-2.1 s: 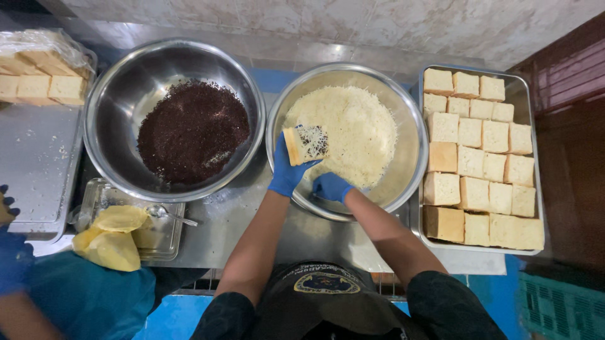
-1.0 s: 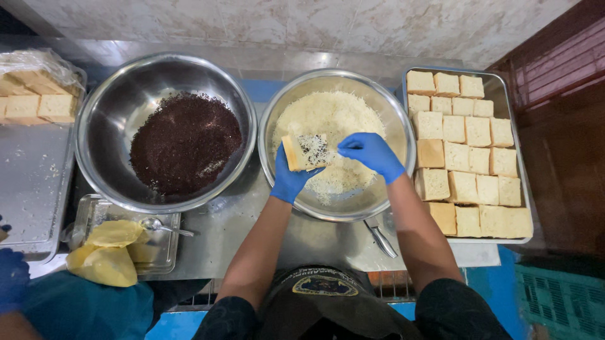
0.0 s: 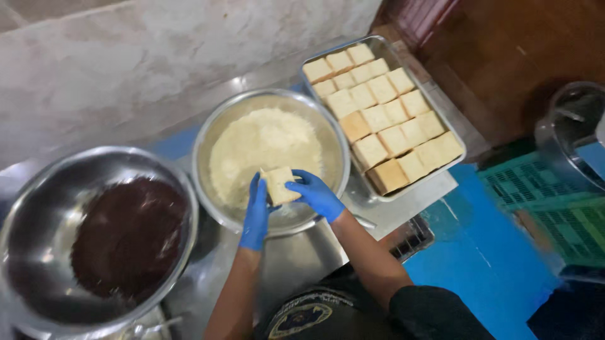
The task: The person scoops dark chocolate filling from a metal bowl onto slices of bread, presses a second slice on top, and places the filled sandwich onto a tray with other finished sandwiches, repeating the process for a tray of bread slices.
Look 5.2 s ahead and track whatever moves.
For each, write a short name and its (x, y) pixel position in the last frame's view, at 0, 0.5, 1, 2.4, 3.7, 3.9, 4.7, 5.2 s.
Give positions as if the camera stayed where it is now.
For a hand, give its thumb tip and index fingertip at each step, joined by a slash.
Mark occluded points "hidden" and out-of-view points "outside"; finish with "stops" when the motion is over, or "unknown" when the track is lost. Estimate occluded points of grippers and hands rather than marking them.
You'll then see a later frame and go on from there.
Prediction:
split bread piece: (280, 185) (381, 81) (321, 81) (315, 83) stops
split bread piece: hidden hidden hidden (115, 310) (80, 311) (86, 292) (99, 269) (99, 268)
left hand: (262, 184)/(259, 175) (250, 197)/(247, 191) (253, 216)/(246, 210) (110, 314)/(120, 286) (86, 323)/(77, 303) (98, 293)/(79, 280) (109, 261)/(100, 251) (109, 261)/(102, 250)
right hand: (289, 186)/(290, 173) (390, 83)/(390, 67) (323, 78)/(319, 68) (130, 279)/(127, 272) (156, 277)/(151, 274) (169, 263)/(167, 265) (117, 235)/(110, 238) (120, 238)/(112, 242)

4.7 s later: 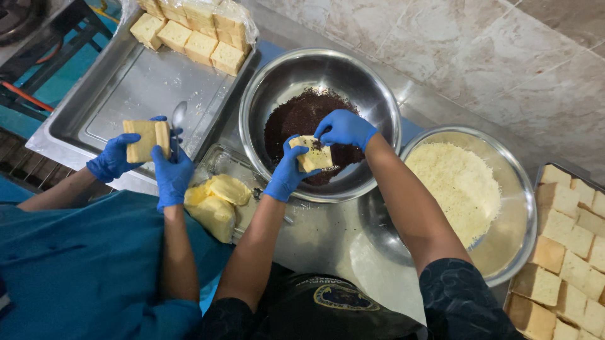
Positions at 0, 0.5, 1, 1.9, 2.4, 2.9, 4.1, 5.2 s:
split bread piece: (311, 154) (312, 154) (308, 150) (302, 150) (310, 152) (296, 149) (347, 177) (423, 211)
left hand: (303, 150)/(299, 136) (304, 150)/(300, 136) (299, 145)/(297, 135) (293, 147)/(288, 134) (302, 146)/(299, 134) (283, 148)/(290, 136) (337, 177)/(338, 161) (420, 206)/(418, 188)
right hand: (326, 141)/(318, 137) (324, 145)/(316, 141) (328, 145)/(319, 137) (328, 155)/(322, 152) (315, 137)/(309, 134) (330, 139)/(325, 125) (394, 230)/(386, 216) (444, 207)/(439, 200)

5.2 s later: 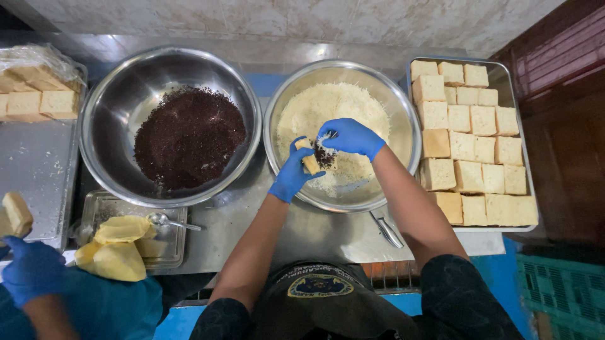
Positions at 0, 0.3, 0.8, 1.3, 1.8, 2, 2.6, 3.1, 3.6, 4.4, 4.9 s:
split bread piece: (316, 156) (315, 155) (315, 154) (316, 153) (305, 154) (305, 156) (311, 157) (315, 158) (316, 161) (471, 86) (442, 94)
left hand: (309, 154)/(304, 137) (309, 152)/(304, 136) (307, 149)/(305, 135) (309, 151)/(306, 134) (296, 153)/(296, 136) (297, 154)/(298, 138) (304, 153)/(305, 137) (307, 154)/(305, 137) (320, 157)/(306, 137) (293, 176)/(285, 164) (281, 182)/(271, 171)
right hand: (325, 144)/(321, 139) (325, 145)/(320, 138) (330, 144)/(324, 139) (335, 142)/(329, 137) (348, 144)/(341, 138) (331, 157)/(326, 151) (318, 140)/(313, 135) (338, 155)/(331, 149) (325, 163)/(324, 157) (476, 84)/(473, 80) (445, 93)/(442, 86)

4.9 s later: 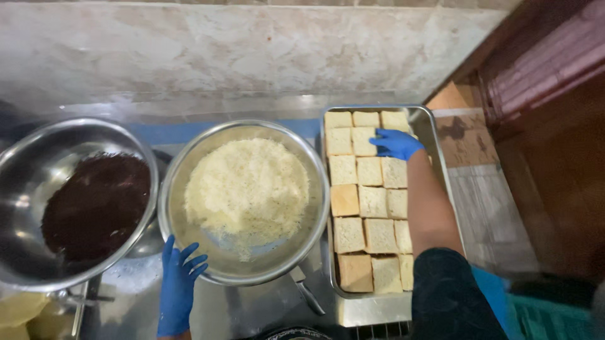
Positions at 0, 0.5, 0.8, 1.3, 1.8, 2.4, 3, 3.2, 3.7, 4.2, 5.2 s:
left hand: (175, 253)/(173, 238) (36, 302)/(53, 281) outside/(10, 274) (43, 269)/(74, 245) outside/(14, 265) outside (52, 241)/(53, 225) (66, 227)/(70, 215) (65, 222)/(74, 209) (60, 222)/(73, 209) (53, 224)/(67, 211)
right hand: (368, 140)/(371, 131) (274, 155)/(266, 147) (44, 264)/(45, 249) (79, 240)/(77, 238) (122, 201)/(124, 190) (86, 258)/(84, 253) (111, 220)/(112, 219) (80, 205)/(82, 205) (80, 206)/(78, 206) (90, 203)/(88, 202) (94, 200)/(88, 200)

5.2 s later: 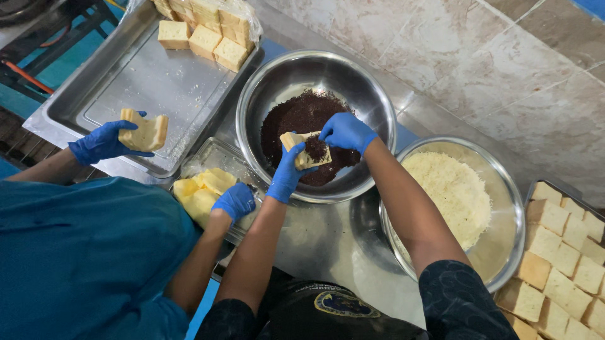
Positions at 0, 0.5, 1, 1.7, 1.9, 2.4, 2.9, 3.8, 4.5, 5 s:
split bread piece: (306, 149) (287, 153) (331, 179) (362, 207) (373, 215) (385, 219) (404, 217) (412, 218) stops
left hand: (300, 144)/(296, 133) (279, 149)/(284, 138) (322, 180)/(324, 161) (354, 205)/(359, 190) (367, 215)/(368, 195) (382, 220)/(380, 198) (406, 213)/(400, 196) (415, 212)/(410, 197) (414, 210)/(413, 199) (416, 211)/(414, 199)
right hand: (328, 141)/(321, 137) (377, 142)/(376, 124) (413, 229)/(413, 221) (421, 256)/(421, 246) (412, 255)/(423, 244) (392, 252)/(392, 236) (419, 245)/(414, 234) (439, 222)/(435, 213) (443, 219)/(440, 211) (445, 224)/(443, 215)

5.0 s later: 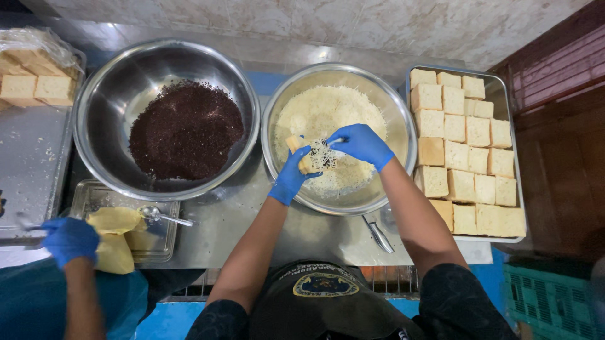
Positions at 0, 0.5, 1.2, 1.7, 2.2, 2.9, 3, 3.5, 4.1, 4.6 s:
split bread piece: (311, 156) (304, 154) (316, 162) (309, 167) (409, 142) (457, 111) (457, 113) hidden hidden hidden
split bread piece: (2, 205) (2, 205) (2, 205) (2, 205) (2, 205) (2, 205) (2, 205) (2, 205) (2, 205) (41, 197)
left hand: (305, 149)/(306, 139) (297, 151)/(300, 138) (304, 149)/(300, 136) (308, 164)/(295, 132) (309, 160)/(293, 135) (304, 175)/(278, 161) (305, 173)/(280, 159) (207, 181)/(192, 176) (102, 210)/(109, 192) (129, 187)/(148, 163)
right hand: (334, 148)/(330, 141) (354, 157)/(347, 147) (332, 162)/(326, 156) (318, 164)/(313, 161) (424, 140)/(414, 136) (467, 103)/(459, 102) (464, 107)/(458, 107) (417, 90)/(414, 86) (147, 166)/(142, 150) (163, 162)/(155, 154)

